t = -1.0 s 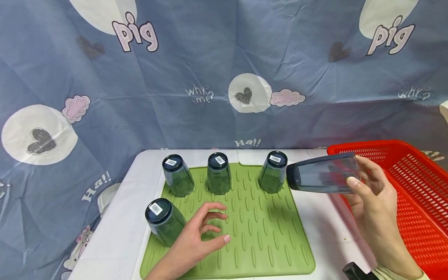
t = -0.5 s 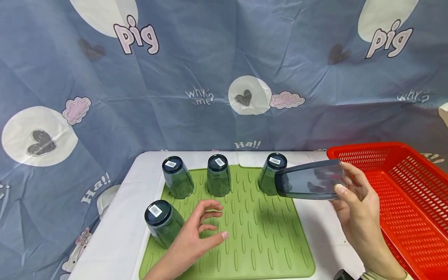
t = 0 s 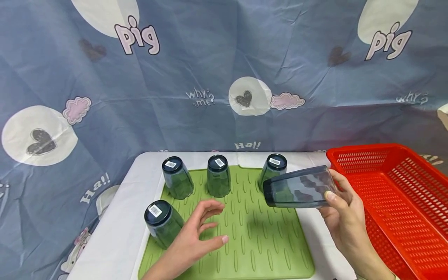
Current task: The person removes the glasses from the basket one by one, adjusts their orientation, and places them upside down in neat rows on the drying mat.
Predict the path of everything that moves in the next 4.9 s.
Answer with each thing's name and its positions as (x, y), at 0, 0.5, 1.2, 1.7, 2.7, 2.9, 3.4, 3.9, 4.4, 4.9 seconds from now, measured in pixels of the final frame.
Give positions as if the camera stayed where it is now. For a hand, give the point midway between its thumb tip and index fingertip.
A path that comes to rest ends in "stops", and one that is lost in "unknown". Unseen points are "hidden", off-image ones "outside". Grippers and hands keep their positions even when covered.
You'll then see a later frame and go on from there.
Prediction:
dark blue translucent glass: (299, 188) (289, 195) (275, 207) (262, 217) (248, 226) (247, 225) (246, 223) (243, 219) (237, 216) (235, 214)
left hand: (220, 219) (224, 223) (227, 226) (229, 228) (223, 228) (222, 228) (222, 227) (219, 222) (216, 220) (214, 217)
right hand: (321, 180) (309, 185) (295, 195) (280, 206) (269, 217) (266, 217) (265, 216) (271, 207) (287, 193) (296, 188)

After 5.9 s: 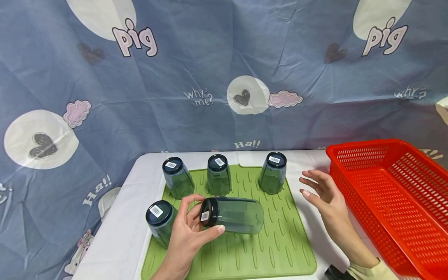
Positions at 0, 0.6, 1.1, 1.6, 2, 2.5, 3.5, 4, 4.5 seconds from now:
dark blue translucent glass: (232, 215) (229, 218) (226, 218) (221, 216) (221, 219) (218, 217) (218, 222) stops

